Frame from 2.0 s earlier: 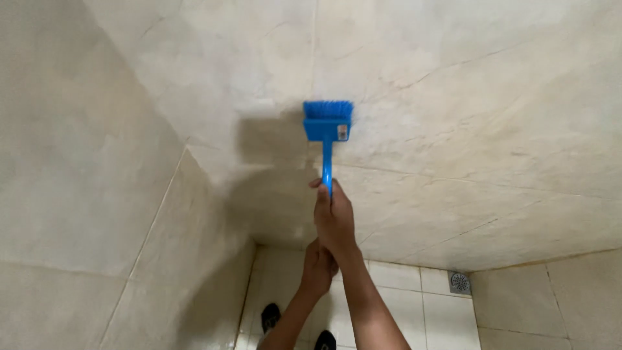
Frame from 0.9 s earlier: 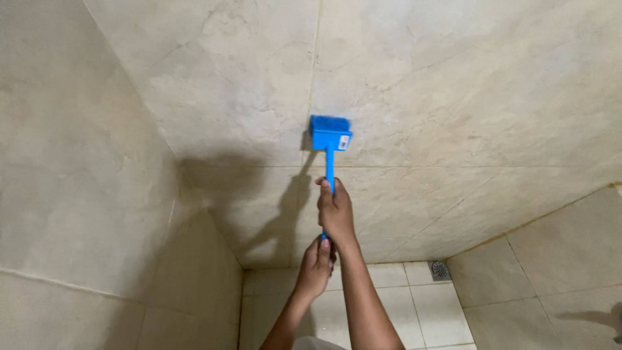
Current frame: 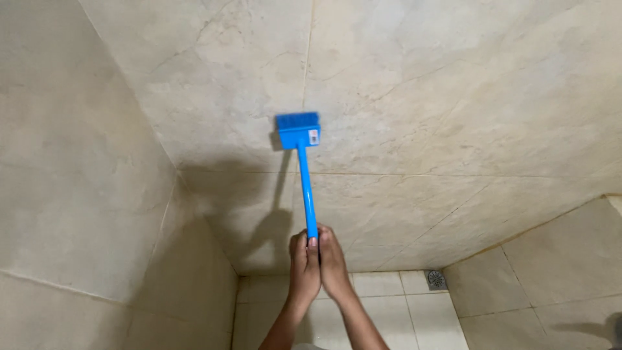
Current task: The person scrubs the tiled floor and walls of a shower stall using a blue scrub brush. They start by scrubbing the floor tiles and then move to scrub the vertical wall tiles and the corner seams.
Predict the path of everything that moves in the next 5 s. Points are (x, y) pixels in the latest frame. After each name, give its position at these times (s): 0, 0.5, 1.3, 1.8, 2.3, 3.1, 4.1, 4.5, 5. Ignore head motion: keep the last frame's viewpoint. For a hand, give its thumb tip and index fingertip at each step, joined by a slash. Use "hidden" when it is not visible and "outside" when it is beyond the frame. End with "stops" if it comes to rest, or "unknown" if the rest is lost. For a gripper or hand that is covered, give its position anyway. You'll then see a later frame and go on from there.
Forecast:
blue long-handled scrub brush: (303, 162) (296, 165) (315, 171) (315, 178) (318, 170) (317, 163) (320, 171) (323, 171) (327, 173)
left hand: (316, 240)/(320, 237) (302, 182)/(313, 183) (317, 195)/(325, 204) (319, 197)/(327, 205) (320, 190)/(330, 203) (318, 185)/(326, 200) (321, 189)/(329, 204) (324, 190)/(332, 204) (329, 193)/(336, 207)
right hand: (327, 233)/(313, 225) (312, 244)/(302, 253) (324, 246)/(314, 255) (330, 249)/(319, 260) (324, 245)/(313, 254) (320, 240)/(307, 251) (324, 243)/(313, 256) (327, 242)/(315, 256) (330, 244)/(319, 259)

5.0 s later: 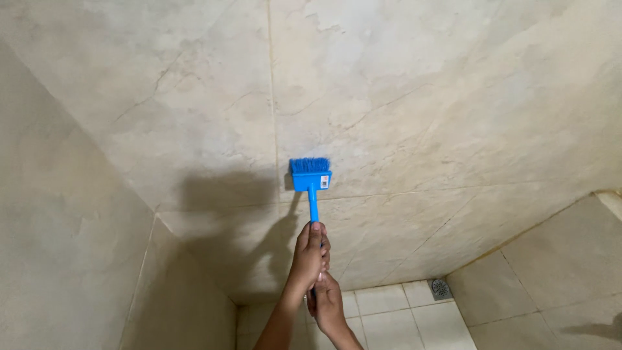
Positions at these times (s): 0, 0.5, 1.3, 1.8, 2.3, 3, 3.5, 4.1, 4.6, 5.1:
blue long-handled scrub brush: (313, 201) (313, 202) (321, 201) (320, 203) (322, 203) (325, 202) (327, 204) (334, 202) stops
left hand: (316, 223)/(325, 236) (317, 223)/(327, 236) (323, 222)/(332, 235) (323, 224)/(332, 237) (325, 224)/(334, 237) (328, 224)/(337, 238) (331, 224)/(340, 238) (338, 223)/(347, 237) stops
right hand: (322, 275)/(312, 291) (325, 276)/(314, 291) (329, 275)/(319, 290) (329, 276)/(319, 290) (330, 277)/(320, 291) (334, 277)/(324, 292) (335, 276)/(325, 290) (343, 277)/(334, 292) stops

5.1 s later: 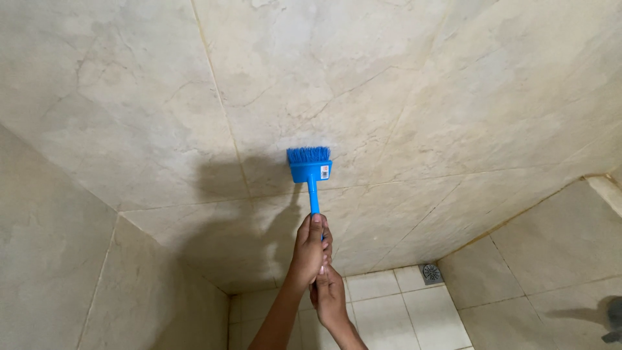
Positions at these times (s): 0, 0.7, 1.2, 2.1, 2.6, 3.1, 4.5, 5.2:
blue long-handled scrub brush: (313, 192) (314, 196) (317, 193) (327, 190) (330, 188) (331, 192) (334, 198) (344, 193)
left hand: (316, 215)/(326, 228) (317, 216)/(327, 230) (320, 214)/(330, 227) (330, 212)/(341, 225) (335, 210)/(346, 224) (337, 212)/(347, 226) (341, 220)/(349, 235) (350, 215)/(360, 228)
right hand: (324, 267)/(314, 282) (325, 270)/(315, 284) (328, 268)/(318, 283) (338, 266)/(329, 282) (342, 263)/(333, 278) (344, 264)/(333, 273) (345, 270)/(330, 276) (355, 266)/(339, 271)

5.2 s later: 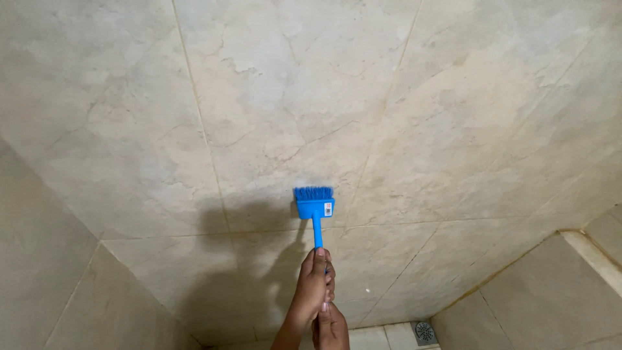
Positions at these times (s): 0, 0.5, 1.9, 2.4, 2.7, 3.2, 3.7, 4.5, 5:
blue long-handled scrub brush: (317, 227) (319, 226) (320, 225) (321, 230) (323, 227) (326, 229) (327, 230) stops
left hand: (319, 248)/(329, 262) (322, 246)/(332, 259) (331, 250)/(335, 256) (330, 254)/(334, 262) (330, 254)/(335, 259) (333, 255)/(338, 260) (334, 253)/(339, 259) (337, 254)/(342, 260) (339, 254)/(343, 261)
right hand: (326, 304)/(310, 309) (327, 300)/(315, 314) (326, 297)/(317, 308) (327, 301)/(314, 303) (330, 301)/(318, 313) (332, 301)/(320, 312) (332, 301)/(322, 312) (336, 301)/(327, 316) (338, 301)/(329, 316)

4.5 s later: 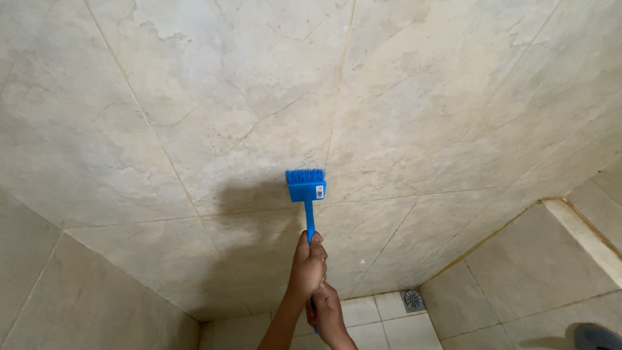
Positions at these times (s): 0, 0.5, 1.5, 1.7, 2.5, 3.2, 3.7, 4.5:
blue long-handled scrub brush: (309, 211) (311, 211) (315, 209) (315, 210) (319, 210) (322, 211) (325, 212) (328, 213)
left hand: (316, 236)/(322, 241) (318, 236)/(323, 242) (322, 236)/(327, 242) (322, 236)/(328, 242) (326, 235)/(331, 241) (330, 236)/(335, 242) (332, 237)/(337, 243) (336, 236)/(341, 244)
right hand: (318, 283)/(309, 297) (319, 282)/(311, 297) (323, 281)/(314, 297) (325, 279)/(314, 298) (328, 280)/(317, 297) (332, 280)/(321, 296) (335, 280)/(324, 297) (340, 280)/(327, 296)

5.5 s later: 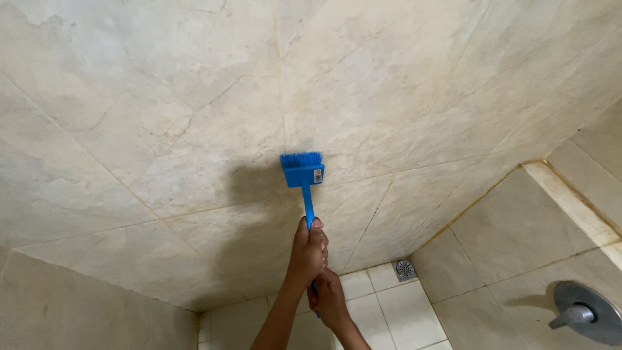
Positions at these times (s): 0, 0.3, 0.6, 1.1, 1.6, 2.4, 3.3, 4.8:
blue long-handled scrub brush: (307, 196) (309, 196) (312, 196) (313, 197) (316, 195) (318, 194) (323, 193) (331, 197)
left hand: (316, 221)/(322, 229) (317, 220)/(324, 229) (320, 221)/(326, 228) (322, 222)/(328, 229) (325, 222)/(330, 226) (329, 222)/(333, 224) (334, 219)/(338, 224) (342, 221)/(348, 226)
right hand: (318, 269)/(309, 284) (319, 268)/(312, 283) (322, 269)/(312, 282) (328, 265)/(317, 283) (331, 263)/(319, 283) (332, 265)/(324, 278) (335, 262)/(329, 279) (346, 262)/(339, 284)

